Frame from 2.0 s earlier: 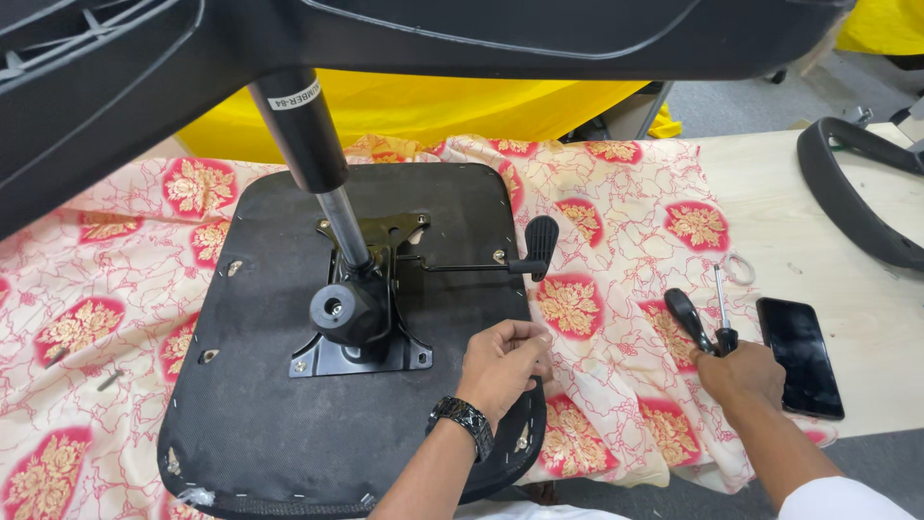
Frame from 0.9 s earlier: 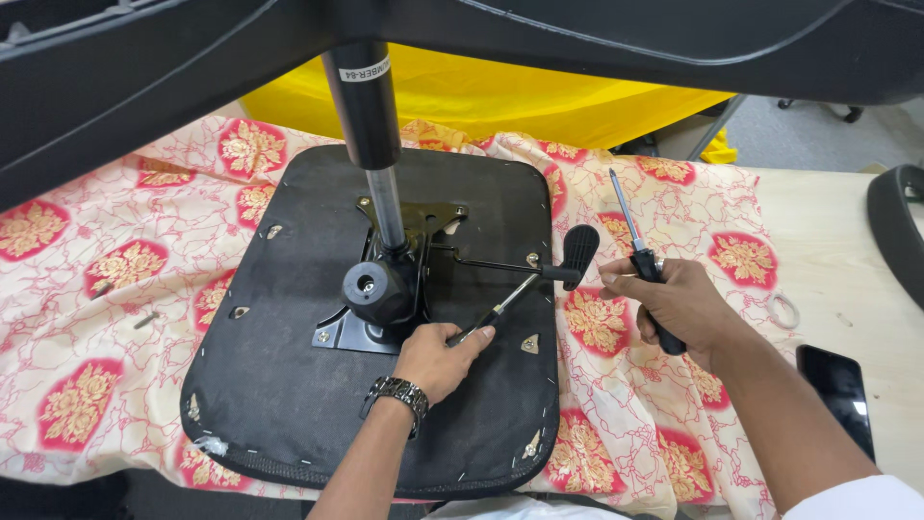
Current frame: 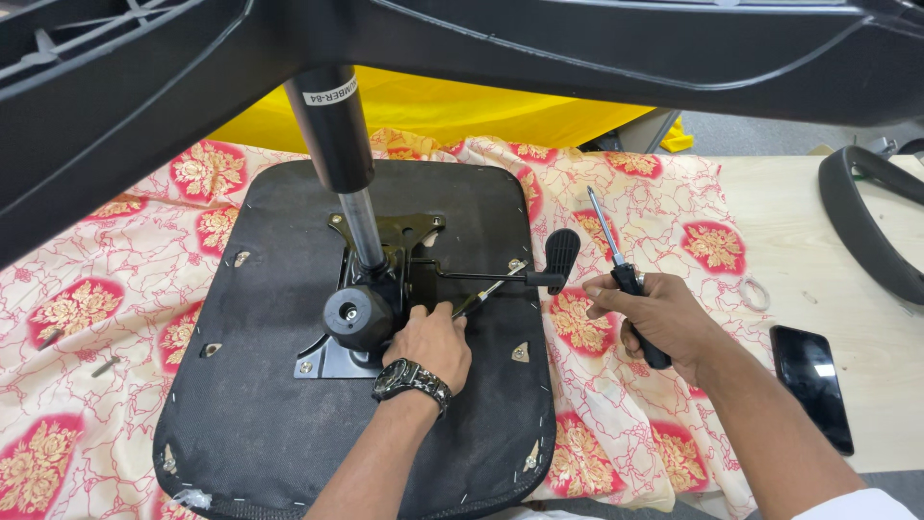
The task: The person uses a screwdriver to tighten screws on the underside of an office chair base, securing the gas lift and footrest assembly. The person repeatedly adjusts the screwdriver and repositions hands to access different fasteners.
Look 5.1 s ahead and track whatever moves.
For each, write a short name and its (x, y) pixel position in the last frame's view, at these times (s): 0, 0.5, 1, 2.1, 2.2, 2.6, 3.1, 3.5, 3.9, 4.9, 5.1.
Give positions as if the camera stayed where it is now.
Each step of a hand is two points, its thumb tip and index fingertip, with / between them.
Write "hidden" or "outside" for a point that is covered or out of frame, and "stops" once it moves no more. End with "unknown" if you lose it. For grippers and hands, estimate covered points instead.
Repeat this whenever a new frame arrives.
Phillips screwdriver with slim black handle: (625, 277) (620, 274) (595, 262) (552, 208) (549, 208) (543, 205) (536, 193) (544, 182) (514, 177) (516, 189) (502, 189)
right hand: (597, 293)/(593, 299) (593, 289)/(591, 297) (583, 284)/(585, 284) (556, 199)/(577, 195) (556, 201)/(585, 192) (550, 208)/(558, 192) (543, 195)/(556, 178) (534, 157)/(554, 152) (488, 125)/(511, 120) (505, 92)/(517, 131) (468, 119)/(477, 141)

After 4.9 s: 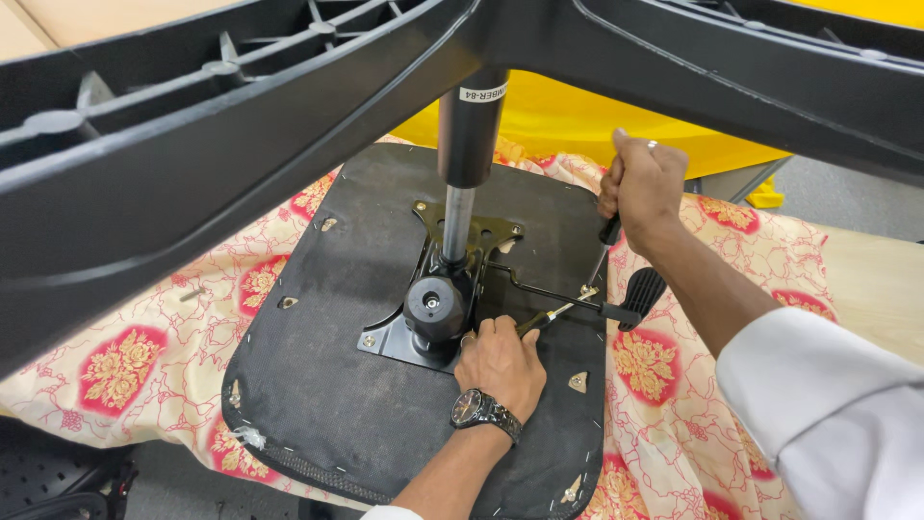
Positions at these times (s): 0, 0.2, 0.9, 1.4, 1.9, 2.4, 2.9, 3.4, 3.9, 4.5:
flathead screwdriver with bulbous black handle: (537, 322) (541, 324) (542, 315) (542, 309) (541, 314) (526, 331) (543, 328) (532, 329) (554, 341) (563, 377)
Phillips screwdriver with slim black handle: (609, 231) (596, 229) (604, 227) (608, 225) (611, 221) (633, 217) (634, 238) (650, 239) (656, 251) (684, 271)
left hand: (536, 336)/(513, 339) (536, 336)/(513, 338) (538, 327)/(516, 329) (537, 322)/(516, 325) (537, 331)/(516, 333) (521, 346)/(500, 351) (540, 342)/(522, 340) (533, 345)/(516, 350) (561, 351)/(544, 374) (570, 396)/(561, 408)
right hand: (622, 133)/(626, 174) (578, 153)/(582, 176) (603, 120)/(605, 165) (646, 109)/(630, 158) (609, 122)/(624, 153) (661, 126)/(674, 134) (654, 138)/(669, 161) (689, 138)/(704, 158) (696, 151)/(709, 168) (770, 180)/(776, 212)

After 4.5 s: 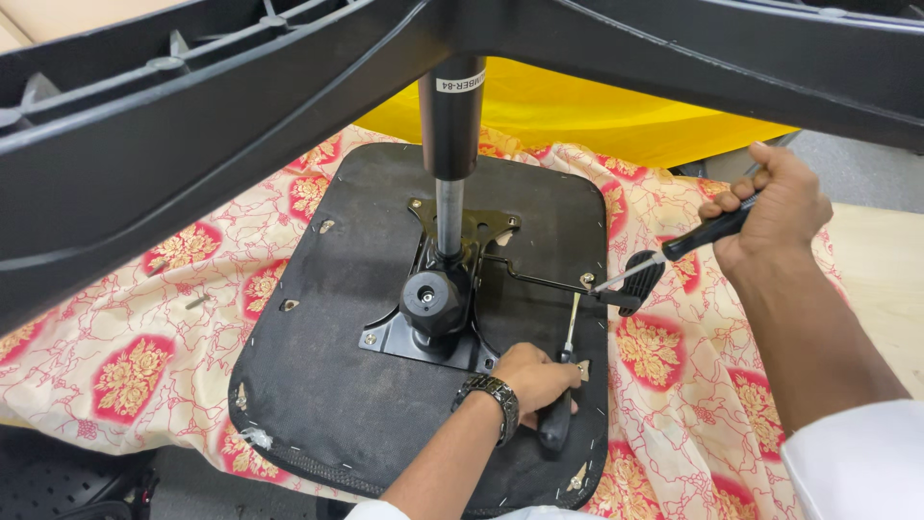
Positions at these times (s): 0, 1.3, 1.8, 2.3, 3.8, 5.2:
flathead screwdriver with bulbous black handle: (566, 358) (653, 401) (755, 320) (706, 349) (656, 320) (659, 315)
Phillips screwdriver with slim black handle: (681, 246) (661, 451) (629, 422) (565, 351) (536, 280) (585, 242)
left hand: (574, 376)/(566, 389) (695, 429)/(676, 416) (677, 430)/(651, 438) (598, 311)/(558, 316) (532, 249)/(520, 254) (589, 220)/(572, 226)
right hand: (763, 148)/(771, 180) (708, 333)/(673, 358) (753, 270)/(724, 278) (703, 323)/(692, 353) (669, 317)/(666, 331) (668, 311)/(670, 309)

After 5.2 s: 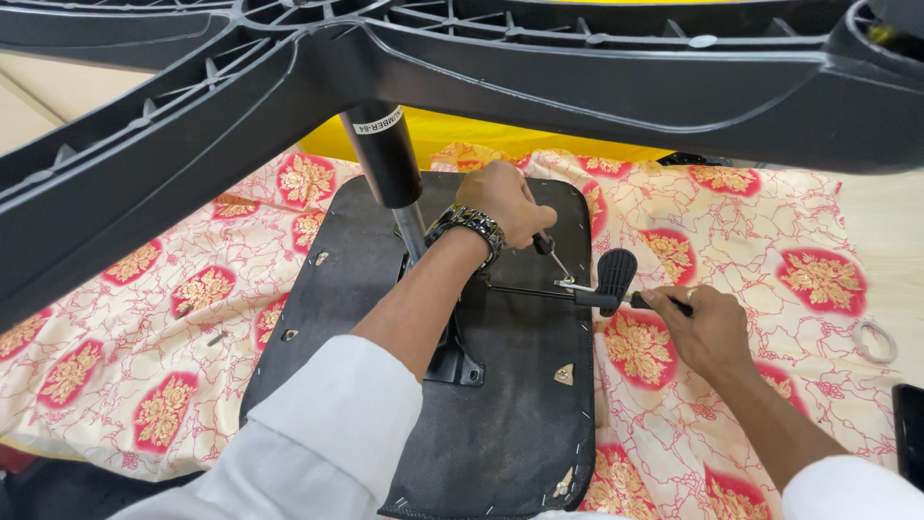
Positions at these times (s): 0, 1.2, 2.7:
flathead screwdriver with bulbous black handle: (641, 300) (618, 296) (610, 287)
Phillips screwdriver with slim black handle: (541, 240) (551, 238) (567, 242)
left hand: (541, 218)/(526, 225) (548, 237)/(542, 206) (559, 239)/(584, 206)
right hand: (647, 295)/(654, 293) (607, 301)/(616, 299) (603, 296)/(607, 282)

